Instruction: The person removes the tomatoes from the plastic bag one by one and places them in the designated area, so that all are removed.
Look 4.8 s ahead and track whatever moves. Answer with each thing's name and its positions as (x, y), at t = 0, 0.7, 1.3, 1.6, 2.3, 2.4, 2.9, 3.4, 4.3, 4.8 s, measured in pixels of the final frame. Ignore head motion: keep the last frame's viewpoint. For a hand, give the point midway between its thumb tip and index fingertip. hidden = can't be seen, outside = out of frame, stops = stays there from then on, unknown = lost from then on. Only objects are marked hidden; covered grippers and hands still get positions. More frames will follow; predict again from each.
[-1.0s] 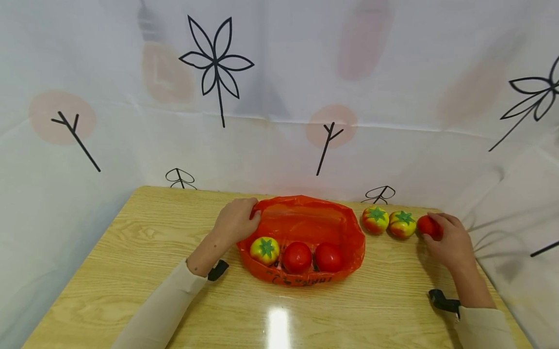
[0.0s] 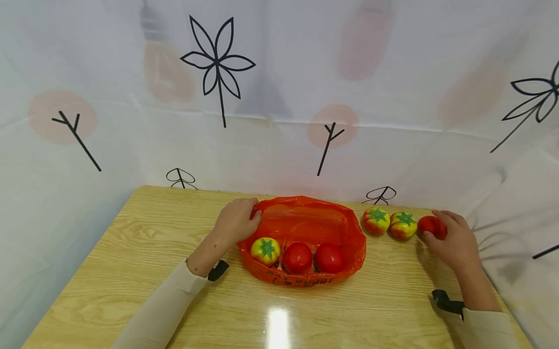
right hand: (439, 223) (429, 214) (415, 215) (403, 220) (376, 233) (372, 234) (354, 243) (344, 249) (332, 258) (330, 262)

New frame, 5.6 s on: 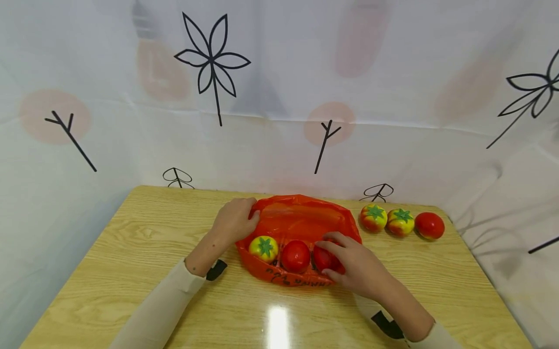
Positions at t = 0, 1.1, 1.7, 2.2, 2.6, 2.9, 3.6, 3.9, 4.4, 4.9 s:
red tomato: (327, 256) (332, 248) (346, 242) (358, 239) (364, 237) (370, 234) (380, 230) (383, 230) (382, 234) (380, 238)
right hand: (327, 261) (336, 252) (349, 247) (361, 243) (368, 239) (374, 236) (385, 233) (388, 233) (389, 236) (386, 238)

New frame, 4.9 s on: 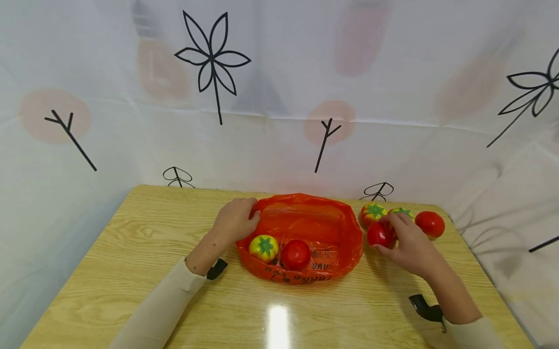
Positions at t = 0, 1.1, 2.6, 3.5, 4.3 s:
right hand: (387, 237) (382, 245) (359, 238) (328, 244) (310, 245)

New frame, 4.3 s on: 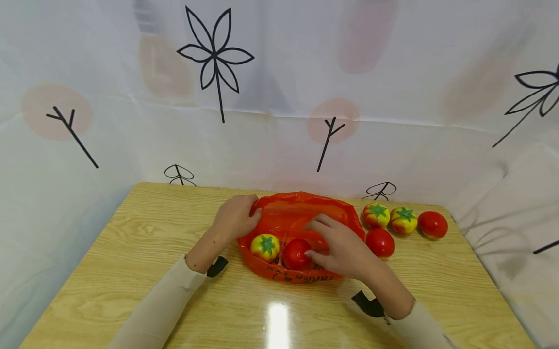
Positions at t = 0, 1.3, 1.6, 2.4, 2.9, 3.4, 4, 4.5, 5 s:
red tomato: (297, 254) (298, 256) (298, 256) (306, 250) (314, 249) (319, 247) (347, 252) (366, 252) (385, 245)
right hand: (312, 245) (298, 257) (298, 258) (306, 251) (315, 249) (320, 247) (348, 251) (369, 253) (388, 247)

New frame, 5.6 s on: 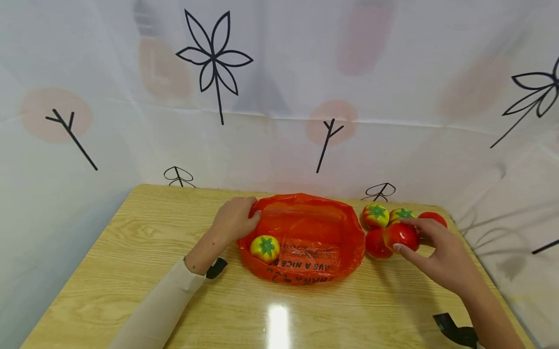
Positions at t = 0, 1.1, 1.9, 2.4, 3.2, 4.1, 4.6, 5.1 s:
red tomato: (402, 238) (413, 242) (412, 248) stops
right hand: (406, 237) (420, 240) (417, 247) (416, 246) (419, 242) (389, 237) (367, 235) (349, 236)

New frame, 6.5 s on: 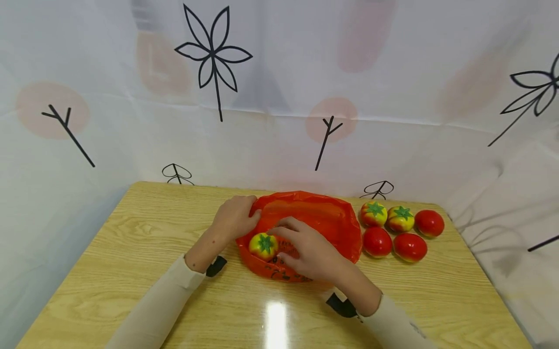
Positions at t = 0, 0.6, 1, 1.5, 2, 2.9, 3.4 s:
yellow-red tomato with green leaves: (263, 246) (263, 246) (264, 249) (269, 249) (280, 242) (301, 244) (317, 248)
right hand: (281, 246) (268, 252) (266, 255) (271, 253) (280, 248) (299, 250) (315, 251)

